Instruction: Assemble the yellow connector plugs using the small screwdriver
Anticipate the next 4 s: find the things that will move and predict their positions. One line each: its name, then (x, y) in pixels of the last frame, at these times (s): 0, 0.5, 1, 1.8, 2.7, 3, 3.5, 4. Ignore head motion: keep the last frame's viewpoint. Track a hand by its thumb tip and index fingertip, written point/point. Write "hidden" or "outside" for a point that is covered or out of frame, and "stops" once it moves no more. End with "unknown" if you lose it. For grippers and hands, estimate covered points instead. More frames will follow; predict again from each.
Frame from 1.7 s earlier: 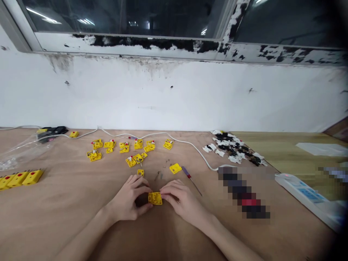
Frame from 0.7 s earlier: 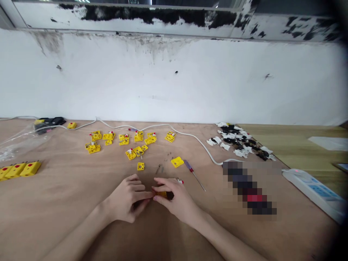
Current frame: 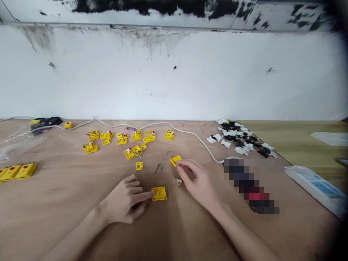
open yellow connector housing: (159, 194) (158, 194) (164, 201) stops
small screwdriver with purple and red handle: (189, 166) (187, 163) (200, 152) (194, 154) (186, 158) (174, 175) (173, 180) (173, 181)
left hand: (146, 201)/(155, 197) (153, 201)/(158, 198) (159, 208)/(164, 207) stops
right hand: (180, 168)/(175, 165) (186, 162)/(187, 161) (197, 153)/(199, 151) (197, 153)/(204, 145) (192, 156)/(195, 152) (182, 170)/(182, 164) (180, 171)/(178, 166) (178, 171)/(177, 166)

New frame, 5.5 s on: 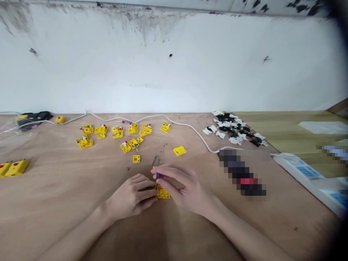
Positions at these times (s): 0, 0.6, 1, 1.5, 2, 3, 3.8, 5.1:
small screwdriver with purple and red handle: (158, 177) (160, 179) hidden hidden hidden (158, 187) (160, 180) (164, 178)
right hand: (162, 180)/(151, 170) (164, 180)/(157, 174) (159, 185)/(150, 180) (160, 185)/(154, 178) (162, 187)/(150, 183) (155, 192)/(146, 182) (160, 180)/(153, 176) (163, 181)/(158, 173)

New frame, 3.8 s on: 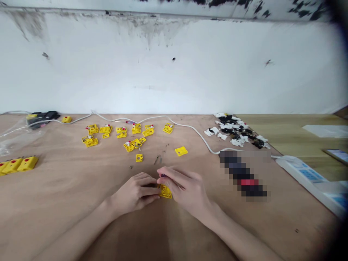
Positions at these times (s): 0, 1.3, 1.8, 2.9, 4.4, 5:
open yellow connector housing: (165, 191) (166, 193) (166, 195) (162, 186) (158, 179) (158, 178)
small screwdriver with purple and red handle: (163, 177) (166, 176) (164, 180) (182, 143) (166, 166) (164, 169)
left hand: (158, 196)/(162, 196) (160, 197)/(167, 197) (160, 197)/(167, 196) (156, 192)/(162, 191) (151, 178)/(152, 180) (154, 185)/(155, 175)
right hand: (162, 177)/(156, 173) (165, 179)/(160, 170) (164, 181)/(158, 178) (185, 142)/(190, 144) (170, 162)/(171, 155) (169, 171)/(169, 159)

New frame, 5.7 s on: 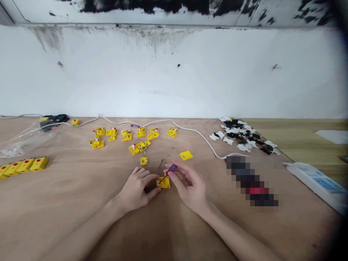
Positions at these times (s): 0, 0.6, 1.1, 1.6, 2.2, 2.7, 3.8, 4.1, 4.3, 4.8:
small screwdriver with purple and red handle: (168, 173) (169, 172) (168, 174) (168, 174) (169, 175) (170, 175) (175, 169) (174, 168) stops
left hand: (160, 189)/(161, 180) (159, 190)/(162, 186) (155, 192)/(161, 177) (154, 188)/(159, 189) (154, 188)/(159, 189) (152, 186)/(156, 185) (153, 179)/(155, 178) (155, 183)/(148, 181) (156, 185)/(147, 183) (155, 181)/(144, 183)
right hand: (171, 175)/(172, 163) (171, 174)/(172, 163) (172, 176)/(172, 165) (171, 176)/(170, 165) (171, 178)/(170, 167) (173, 177)/(173, 166) (181, 167)/(186, 160) (181, 166)/(187, 160) (179, 165)/(185, 160) (179, 165)/(183, 161)

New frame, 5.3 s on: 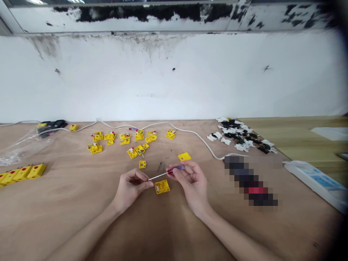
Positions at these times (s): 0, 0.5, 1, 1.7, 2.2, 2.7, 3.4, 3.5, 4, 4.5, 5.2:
small screwdriver with purple and red handle: (169, 173) (174, 173) (169, 175) (167, 176) (163, 175) (160, 173) (156, 173) (157, 173) (157, 176) (157, 179) (158, 178)
left hand: (154, 183)/(146, 183) (161, 199)/(157, 184) (160, 196)/(158, 186) (160, 195)/(158, 185) (161, 196)/(158, 185) (161, 195)/(159, 185) (161, 195)/(159, 186) stops
right hand: (176, 170)/(181, 166) (179, 169)/(182, 160) (172, 172)/(174, 162) (170, 174)/(173, 163) (167, 174)/(163, 164) (161, 174)/(158, 163) (158, 174)/(148, 166) (158, 175)/(148, 168) (158, 177)/(147, 171) (158, 180)/(147, 176) (158, 183)/(148, 178)

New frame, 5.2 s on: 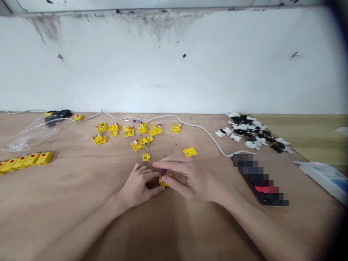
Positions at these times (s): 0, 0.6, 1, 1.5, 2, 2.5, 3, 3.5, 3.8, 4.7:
small screwdriver with purple and red handle: (164, 173) (165, 172) (166, 171) hidden hidden hidden hidden (191, 145) (187, 159) (187, 164)
left hand: (164, 187)/(162, 182) (164, 188)/(161, 182) (164, 188)/(162, 180) (164, 188)/(163, 180) (163, 188)/(162, 179) (161, 188)/(156, 188) (163, 190)/(160, 185) (159, 181)/(160, 170) (157, 178)/(162, 178) (159, 183)/(162, 174)
right hand: (163, 178)/(152, 171) (163, 176)/(158, 176) (167, 173)/(163, 172) (179, 182)/(180, 186) (179, 187)/(187, 197) (178, 186)/(178, 194) (172, 179)/(174, 185) (196, 150)/(190, 148) (187, 173)/(182, 164) (184, 176)/(178, 168)

